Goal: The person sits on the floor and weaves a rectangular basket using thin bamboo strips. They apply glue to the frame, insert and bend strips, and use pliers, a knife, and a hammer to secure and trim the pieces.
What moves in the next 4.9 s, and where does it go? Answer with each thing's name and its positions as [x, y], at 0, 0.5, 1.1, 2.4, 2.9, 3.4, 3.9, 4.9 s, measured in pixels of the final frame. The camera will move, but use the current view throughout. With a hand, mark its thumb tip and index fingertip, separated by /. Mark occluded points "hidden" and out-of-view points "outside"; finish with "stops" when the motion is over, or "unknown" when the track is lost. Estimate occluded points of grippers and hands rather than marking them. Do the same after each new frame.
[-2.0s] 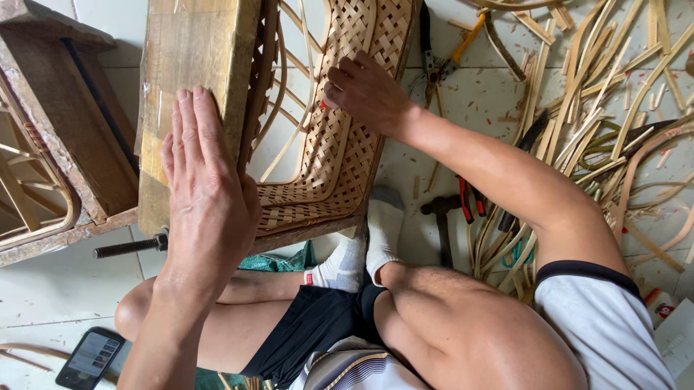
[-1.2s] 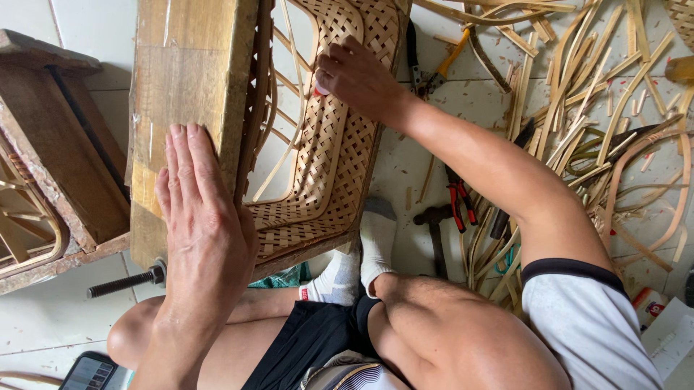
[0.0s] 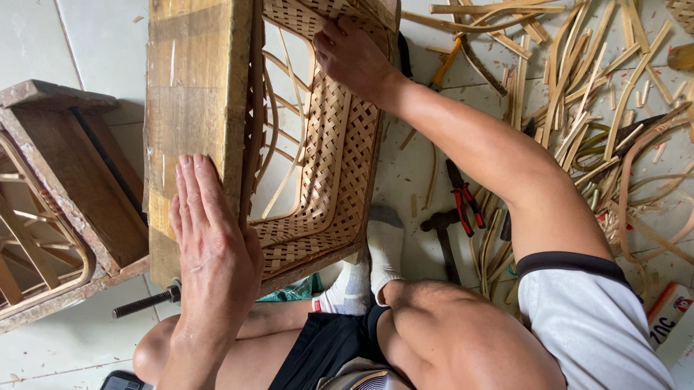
small glue bottle with red cap: [315, 62] [310, 43] [298, 57] [272, 43] [252, 40] [260, 39] [229, 65] [220, 98]
left hand: [237, 223]/[195, 160] [220, 227]/[176, 157] [213, 230]/[170, 163] [209, 220]/[157, 155] [228, 204]/[189, 158] [230, 204]/[182, 159] [226, 214]/[187, 168] [224, 211]/[184, 170]
right hand: [340, 58]/[329, 43] [321, 63]/[330, 40] [304, 72]/[314, 54] [301, 46]/[291, 32] [266, 34]/[259, 16] [275, 35]/[276, 37] [233, 47]/[236, 47] [233, 89]/[251, 93]

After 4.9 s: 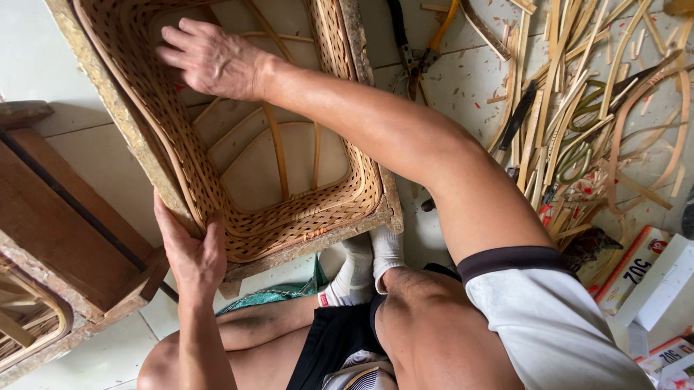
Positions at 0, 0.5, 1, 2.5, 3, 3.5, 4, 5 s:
wooden mold with woven basket: [244, 114] [254, 114] [257, 115] [242, 119] [265, 122] [281, 145] [270, 152] [271, 147]
small glue bottle with red cap: [181, 80] [197, 113] [218, 136] [470, 88] [481, 98] [477, 84] stops
knife with wooden handle: [512, 128] [512, 128] [512, 128] [512, 128] [512, 128] [510, 151] [534, 149] [524, 205]
left hand: [212, 218]/[156, 178] [211, 216]/[155, 176] [212, 215]/[158, 172] [234, 228]/[181, 201] [350, 236]/[336, 214] [358, 241]/[338, 224] [375, 228]/[373, 212] [382, 222]/[385, 191]
right hand: [196, 68]/[220, 72] [206, 91]/[238, 96] [222, 120]/[254, 122] [442, 98]/[456, 77] [457, 94]/[485, 69] [498, 147]/[515, 137] [535, 138]/[539, 133] [469, 213]/[437, 189]

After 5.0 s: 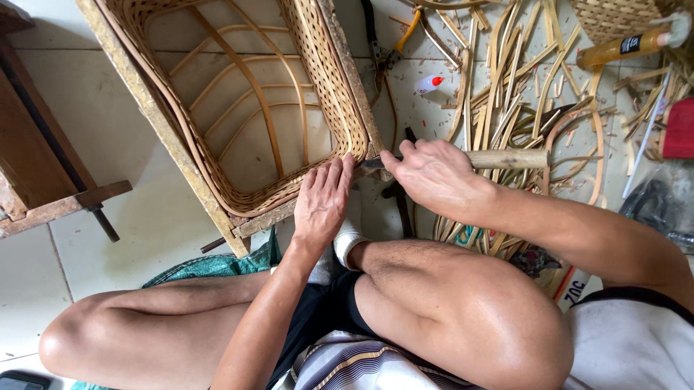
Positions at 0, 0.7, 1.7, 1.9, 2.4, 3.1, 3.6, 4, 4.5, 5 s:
wooden mold with woven basket: [244, 92] [242, 94] [242, 94] [254, 88] [262, 92] [255, 82] [245, 75] [243, 67] [240, 63] [237, 69]
knife with wooden handle: [461, 160] [465, 173] [451, 186] [449, 187] [349, 227] [344, 241] [335, 175] [247, 28] [72, 78] outside
left hand: [340, 186]/[345, 152] [341, 185]/[348, 153] [343, 184]/[347, 156] [344, 178]/[348, 150] [221, 209]/[202, 185] [242, 188]/[188, 164] [242, 183]/[181, 159] [242, 158]/[157, 140] [231, 153]/[159, 137] [211, 85]/[98, 69]
right hand: [417, 172]/[390, 149] [429, 177]/[403, 154] [402, 162]/[399, 162] [402, 160]/[394, 151] [310, 236]/[286, 208] [300, 241]/[283, 209] [312, 191]/[282, 166] [225, 96]/[215, 80] [113, 106]/[131, 94] outside

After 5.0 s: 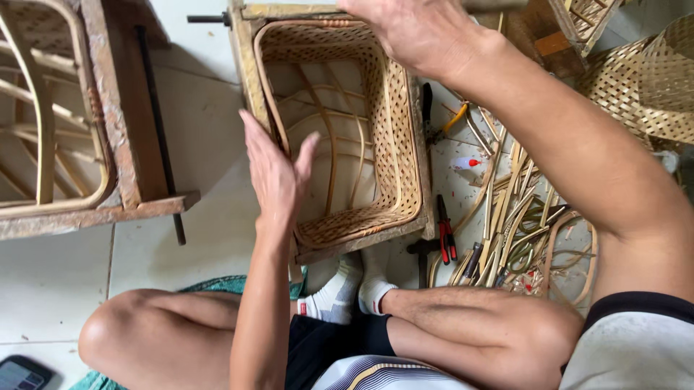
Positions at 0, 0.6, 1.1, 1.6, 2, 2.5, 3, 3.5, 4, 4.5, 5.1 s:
wooden mold with woven basket: [336, 132] [326, 146] [324, 140] [323, 136] [318, 140] [317, 142] [330, 125] [310, 146] [307, 142] [345, 126] [318, 135]
knife with wooden handle: [455, 5] outside [283, 14] [293, 19] outside [286, 19] [448, 38] [437, 18] [388, 44] [434, 165] [440, 171]
left hand: [314, 141]/[238, 113] [269, 136]/[233, 101] [276, 138]/[231, 99] [282, 133]/[229, 98] [285, 131]/[223, 99] [243, 88]/[202, 47] [293, 68]/[249, 20] [334, 69]/[312, 33] [332, 70]/[309, 46] [368, 64]/[357, 30] [399, 162]/[378, 140]
right hand: [366, 14]/[343, 6] [315, 5]/[320, 15] [296, 15]/[293, 11] [312, 14]/[309, 8] [320, 13]/[325, 19] [302, 11]/[300, 11] [400, 31]/[407, 46] [408, 16]/[415, 21] [398, 57]/[403, 63] [419, 134]/[418, 142] [423, 138]/[426, 154]

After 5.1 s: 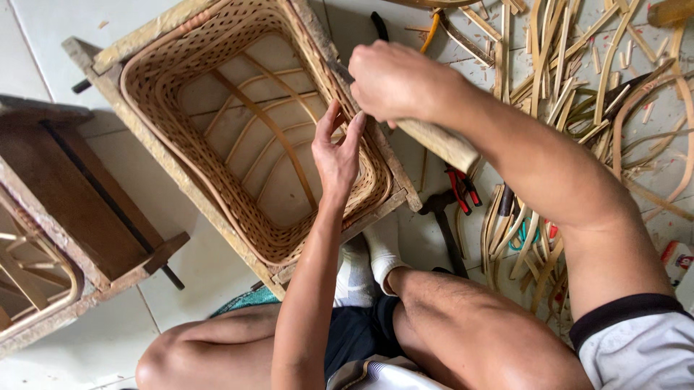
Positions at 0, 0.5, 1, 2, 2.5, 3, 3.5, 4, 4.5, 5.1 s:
wooden mold with woven basket: [252, 130] [262, 132] [255, 130] [279, 130] [320, 161] stops
knife with wooden handle: [403, 117] [421, 102] [454, 135] [456, 136] hidden hidden hidden hidden hidden [473, 151]
long thin bamboo strip: hidden hidden hidden hidden hidden hidden outside outside outside [358, 260]
left hand: [361, 118]/[334, 99] [370, 109]/[343, 87] [340, 126]/[317, 100] [213, 157]/[176, 149] outside/[193, 388] outside outside outside [219, 376]/[222, 358] outside/[257, 389]
right hand: [365, 85]/[380, 102] [366, 87]/[377, 96] [433, 108]/[429, 101] [435, 110]/[445, 94] unknown

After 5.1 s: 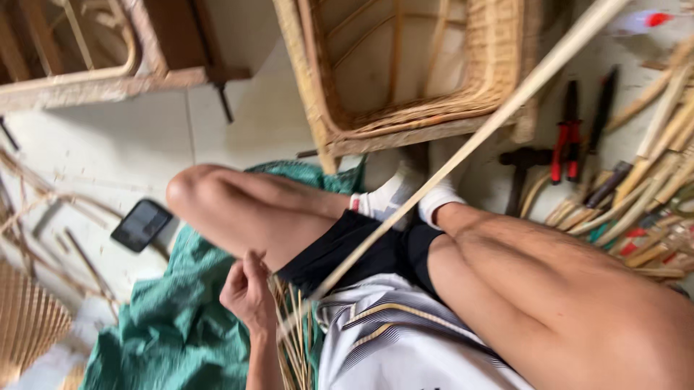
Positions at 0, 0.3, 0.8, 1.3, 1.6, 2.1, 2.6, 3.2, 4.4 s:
long thin bamboo strip: [455, 160] [336, 200] [460, 202] [532, 309] [478, 357] [380, 292] [391, 129] [386, 139] [403, 128]
left hand: [249, 257]/[263, 259] [274, 305]/[302, 302] [257, 281]/[264, 274] [183, 185]/[181, 166] [213, 183]/[224, 155] [228, 160]/[172, 135] outside outside unknown
right hand: [498, 318]/[460, 246] [399, 295]/[365, 229] [445, 355]/[401, 261] unknown

